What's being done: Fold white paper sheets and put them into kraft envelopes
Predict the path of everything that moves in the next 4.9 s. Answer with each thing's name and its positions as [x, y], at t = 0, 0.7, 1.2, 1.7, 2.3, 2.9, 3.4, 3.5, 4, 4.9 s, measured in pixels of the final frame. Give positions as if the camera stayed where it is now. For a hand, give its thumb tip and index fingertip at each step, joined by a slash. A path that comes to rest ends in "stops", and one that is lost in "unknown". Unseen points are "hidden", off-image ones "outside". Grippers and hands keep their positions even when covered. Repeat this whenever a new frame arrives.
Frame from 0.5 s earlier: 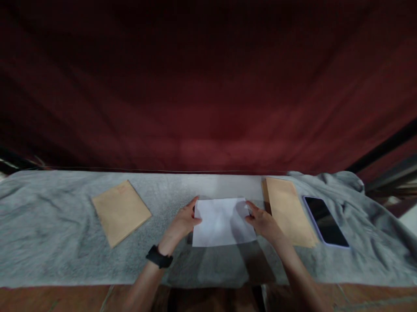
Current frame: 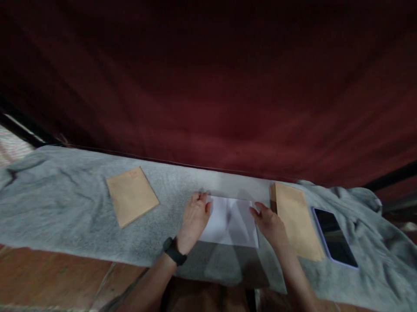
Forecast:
left hand: [211, 206]/[212, 197] [221, 216]/[223, 201] [225, 218]/[223, 202] [223, 217]/[223, 201] [218, 213]/[217, 199] [207, 211]/[206, 196] [224, 221]/[229, 203] [226, 224]/[232, 205] [219, 221]/[223, 203] [211, 212]/[209, 194]
right hand: [251, 210]/[252, 204] [227, 217]/[225, 203] [237, 217]/[242, 202] [230, 219]/[232, 203] [229, 220]/[232, 205] [240, 220]/[245, 206] [229, 217]/[231, 202] [225, 218]/[227, 203] [228, 222]/[231, 206] [242, 218]/[250, 204]

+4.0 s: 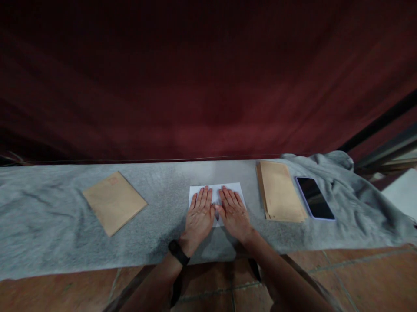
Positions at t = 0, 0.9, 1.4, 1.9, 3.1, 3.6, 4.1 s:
left hand: [210, 208]/[211, 191] [200, 201]/[195, 185] [215, 207]/[219, 189] [213, 202]/[208, 187] [216, 210]/[222, 194] [216, 208]/[218, 193] [216, 212]/[215, 195]
right hand: [218, 207]/[220, 192] [231, 201]/[237, 186] [214, 202]/[217, 188] [224, 200]/[227, 186] [217, 204]/[220, 189] [225, 204]/[230, 189] [241, 199]/[243, 189]

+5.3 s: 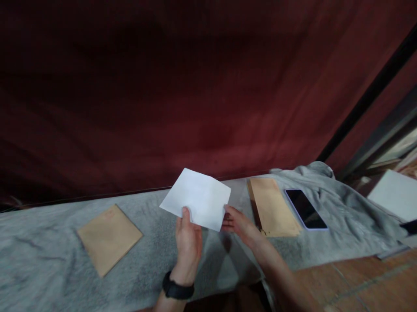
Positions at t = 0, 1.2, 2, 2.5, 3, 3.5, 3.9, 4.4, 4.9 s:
folded white paper sheet: [198, 198] [210, 230] stops
left hand: [188, 207]/[188, 199] [209, 233]/[208, 219] [212, 228]/[214, 216] [215, 235]/[215, 216] [219, 251]/[217, 231] [207, 237]/[209, 222] [206, 230]/[209, 215] stops
right hand: [226, 206]/[219, 210] [237, 226]/[235, 226] [219, 224]/[211, 217] [224, 228]/[213, 216] [220, 225]/[212, 217] [215, 229]/[206, 219] [215, 228]/[207, 216] stops

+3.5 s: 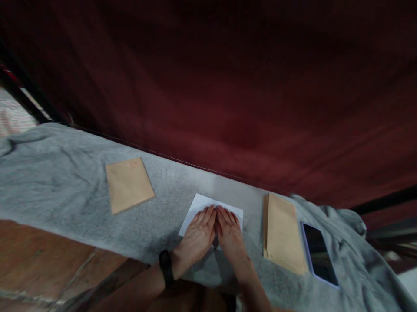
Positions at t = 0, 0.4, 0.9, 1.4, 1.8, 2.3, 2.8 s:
left hand: [211, 227]/[217, 214] [212, 220]/[219, 207] [213, 220]/[220, 206] [213, 219]/[220, 207] [215, 219]/[220, 207] [215, 216]/[215, 202] [212, 214]/[213, 201]
right hand: [220, 224]/[215, 210] [220, 223]/[217, 207] [223, 223]/[219, 209] [222, 223]/[218, 210] [223, 221]/[225, 208] [225, 221]/[236, 208] [225, 220]/[230, 206]

